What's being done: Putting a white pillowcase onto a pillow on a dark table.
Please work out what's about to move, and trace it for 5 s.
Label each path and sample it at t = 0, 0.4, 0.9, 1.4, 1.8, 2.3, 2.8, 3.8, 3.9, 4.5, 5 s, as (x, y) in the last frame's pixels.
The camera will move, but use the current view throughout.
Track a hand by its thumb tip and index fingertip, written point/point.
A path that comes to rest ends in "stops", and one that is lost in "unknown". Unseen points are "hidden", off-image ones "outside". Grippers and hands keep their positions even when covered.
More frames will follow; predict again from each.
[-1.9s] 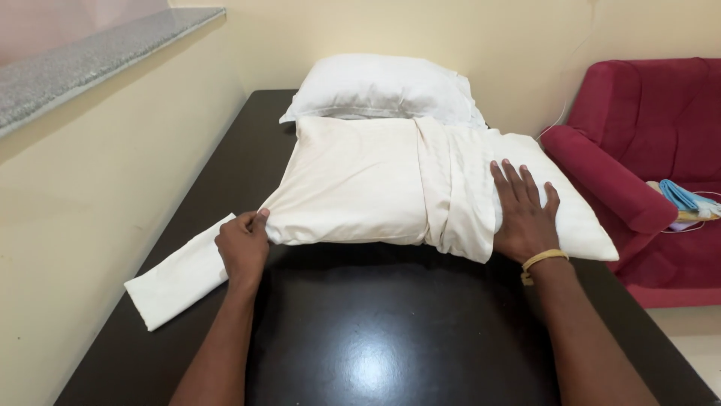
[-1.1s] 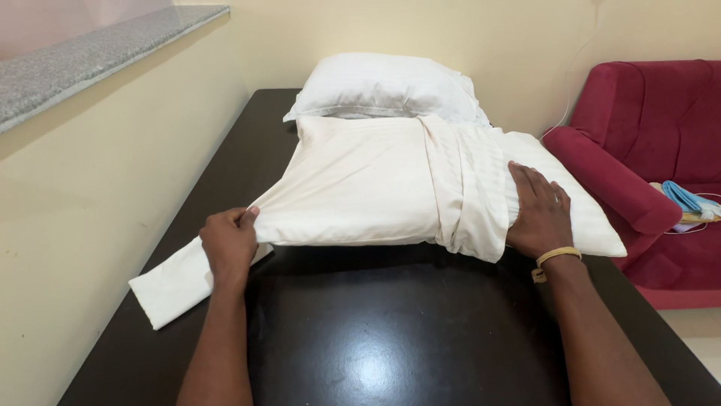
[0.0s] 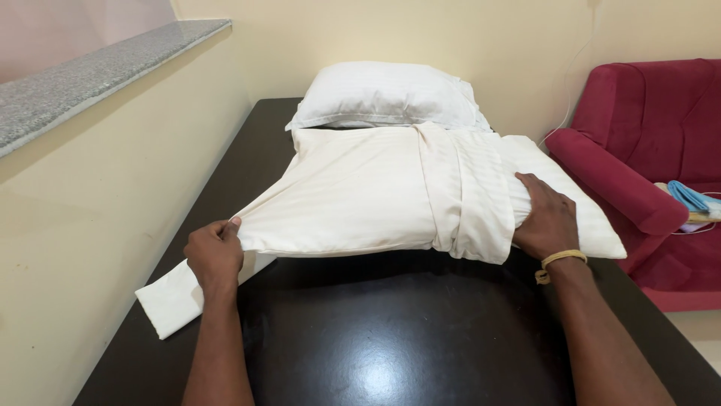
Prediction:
cream-white pillowcase: (385, 194) (383, 197) (384, 204) (398, 221) (397, 230) (389, 233) (383, 234) (382, 230) (376, 225) (377, 196) (373, 194)
white striped pillow: (545, 176) (545, 176) (544, 180) (544, 188) (558, 226) (564, 209) (574, 211) (558, 202) (550, 190) (538, 185) (535, 182)
left hand: (236, 221)/(233, 229) (224, 223)/(223, 231) (236, 231)/(228, 239) (280, 216)/(269, 249) (262, 165)/(272, 191) (260, 164)/(258, 172) (239, 156)/(233, 159) (268, 248)/(236, 234) (281, 239)/(253, 231) (263, 212)/(258, 210) (251, 205)/(243, 208)
right hand: (493, 223)/(518, 176) (497, 223)/(520, 177) (514, 222)/(526, 186) (544, 240)/(537, 196) (509, 157)/(511, 138) (497, 167)/(486, 164) (498, 170)/(496, 172) (522, 275)/(508, 198) (515, 261)/(510, 189) (484, 251)/(490, 186) (489, 233)/(498, 182)

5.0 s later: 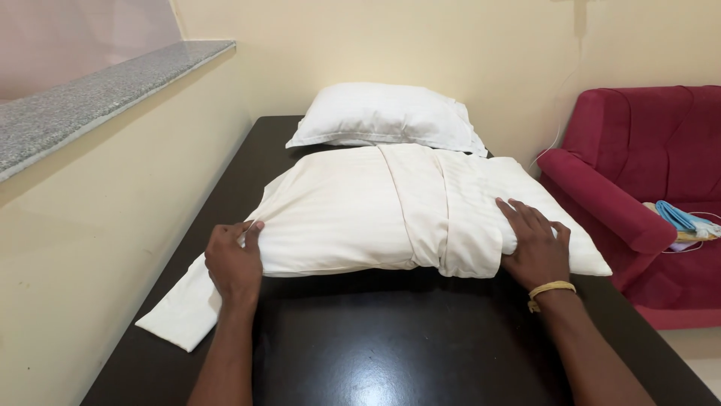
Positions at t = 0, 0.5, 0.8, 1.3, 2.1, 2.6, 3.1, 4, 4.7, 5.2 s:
cream-white pillowcase: (377, 212) (372, 214) (369, 215) (365, 218) (375, 202) (375, 203) (378, 202) (378, 195) (379, 200) (383, 194)
white striped pillow: (535, 201) (534, 204) (533, 204) (534, 205) (518, 204) (519, 207) (526, 202) (559, 185) (578, 134) (587, 159)
left hand: (258, 223)/(249, 226) (243, 226)/(236, 229) (235, 230)/(228, 236) (223, 234)/(216, 238) (270, 252)/(270, 211) (240, 249)/(247, 213) (237, 246)/(242, 219) (225, 198)/(219, 174) (210, 170)/(188, 155) (324, 263)/(242, 208)
right hand: (492, 250)/(500, 201) (499, 247)/(502, 205) (500, 246)/(503, 205) (512, 249)/(504, 205) (515, 240)/(528, 199) (525, 231)/(530, 200) (535, 225)/(549, 197) (586, 193)/(585, 187) (579, 141)/(602, 122) (544, 208)/(620, 186)

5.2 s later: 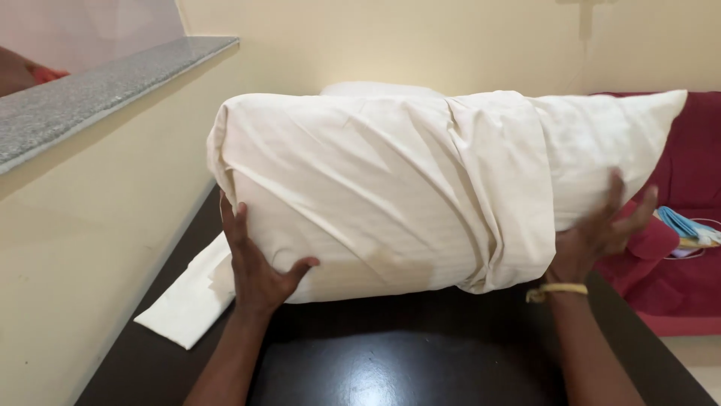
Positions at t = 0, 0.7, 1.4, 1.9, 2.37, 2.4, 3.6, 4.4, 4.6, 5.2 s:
cream-white pillowcase: (381, 192) (368, 186) (367, 193) (364, 194) (361, 194) (361, 192) (361, 198) (358, 204) (358, 205) (351, 209)
white striped pillow: (586, 158) (527, 169) (510, 188) (509, 184) (503, 190) (501, 188) (509, 188) (513, 193) stops
left hand: (320, 261)/(237, 204) (334, 280)/(289, 200) (333, 271)/(306, 208) (272, 262)/(253, 208) (271, 242)/(245, 202) (271, 240)/(250, 201) (251, 234)/(213, 215) (223, 244)/(196, 224) (216, 245)/(191, 222) (197, 251)/(172, 229)
right hand: (542, 207)/(618, 186) (497, 252)/(560, 184) (497, 237)/(526, 196) (487, 254)/(497, 200) (491, 248)/(508, 195) (491, 246)/(509, 193) (512, 239)/(507, 199) (521, 235)/(520, 200) (523, 235)/(520, 200) (531, 235)/(525, 202)

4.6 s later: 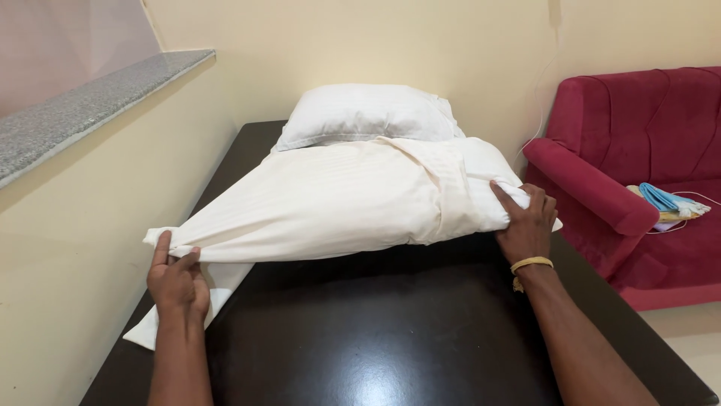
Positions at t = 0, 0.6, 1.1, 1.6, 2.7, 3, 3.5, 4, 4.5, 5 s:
cream-white pillowcase: (336, 203) (329, 207) (342, 210) (343, 208) (342, 213) (333, 217) (323, 221) (330, 223) (337, 217) (332, 204)
left hand: (195, 252)/(170, 231) (175, 259)/(150, 239) (218, 203)/(196, 214) (220, 208)/(212, 214) (218, 205)/(204, 206) (201, 200)/(186, 200) (177, 203)/(161, 207) (212, 228)/(175, 217) (261, 283)/(254, 215) (246, 276)/(233, 214)
right hand: (498, 220)/(491, 186) (505, 220)/(497, 188) (479, 243)/(487, 180) (483, 235)/(484, 185) (481, 232)/(490, 186) (482, 230)/(492, 189) (485, 230)/(495, 190) (489, 243)/(501, 186) (493, 242)/(499, 177) (485, 218)/(496, 178)

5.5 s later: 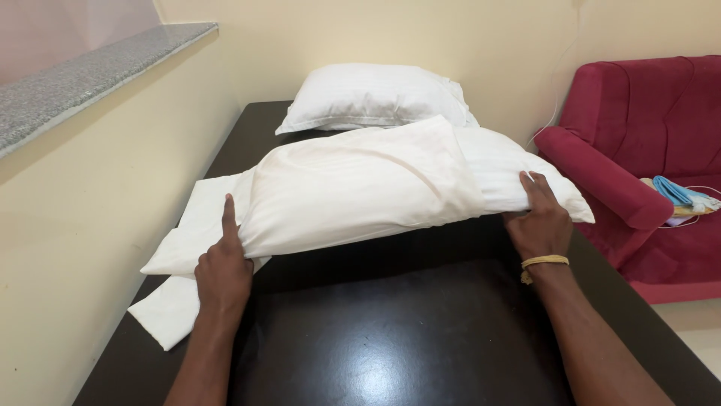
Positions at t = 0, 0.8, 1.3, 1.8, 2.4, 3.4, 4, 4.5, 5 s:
cream-white pillowcase: (336, 189) (332, 188) (353, 157) (332, 173) (331, 184) (332, 182) (332, 187) (336, 180) (340, 183)
white striped pillow: (501, 169) (505, 172) (552, 153) (534, 158) (548, 155) (481, 168) (475, 169) (486, 170) (490, 171)
left hand: (241, 261)/(222, 197) (220, 251)/(190, 205) (171, 150)/(126, 97) (155, 150)/(122, 94) (201, 222)/(143, 197) (310, 255)/(249, 194) (258, 254)/(253, 232) (229, 237)/(234, 222) (197, 234)/(201, 219)
right hand: (506, 202)/(525, 172) (526, 200)/(530, 173) (582, 142)/(591, 117) (570, 115)/(577, 86) (547, 176)/(603, 133) (499, 214)/(531, 174) (473, 228)/(483, 172) (495, 220)/(493, 178) (503, 216)/(497, 182)

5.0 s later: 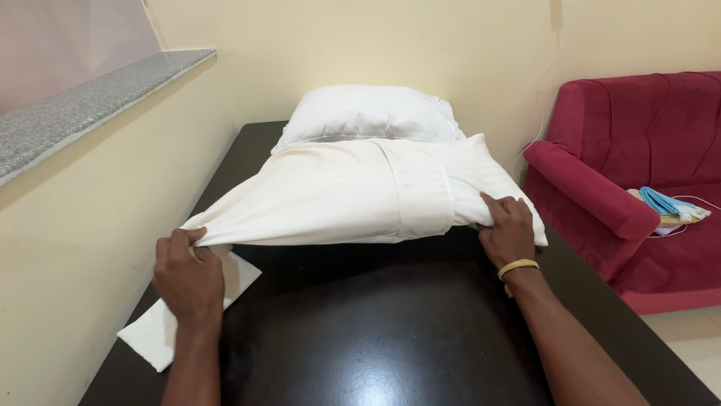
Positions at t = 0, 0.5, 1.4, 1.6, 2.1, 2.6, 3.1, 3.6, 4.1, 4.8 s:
cream-white pillowcase: (332, 197) (329, 200) (331, 212) (329, 217) (332, 211) (316, 217) (308, 221) (297, 224) (307, 220) (311, 219)
white striped pillow: (475, 183) (481, 186) (482, 191) (486, 191) (474, 200) (462, 200) (462, 198) (456, 198) (457, 184) (454, 192)
left hand: (196, 249)/(200, 235) (179, 255)/(182, 241) (253, 249)/(237, 246) (215, 234)/(212, 240) (226, 194)/(205, 176) (201, 214)/(188, 211) (186, 216)/(174, 209) (180, 220)/(158, 212) (302, 304)/(254, 233) (245, 281)/(248, 221)
right hand: (489, 226)/(482, 193) (498, 225)/(491, 195) (494, 242)/(503, 188) (507, 244)/(499, 191) (487, 252)/(499, 183) (488, 240)/(490, 195) (494, 235)/(496, 200) (498, 234)/(508, 196) (438, 255)/(433, 195) (465, 232)/(457, 196)

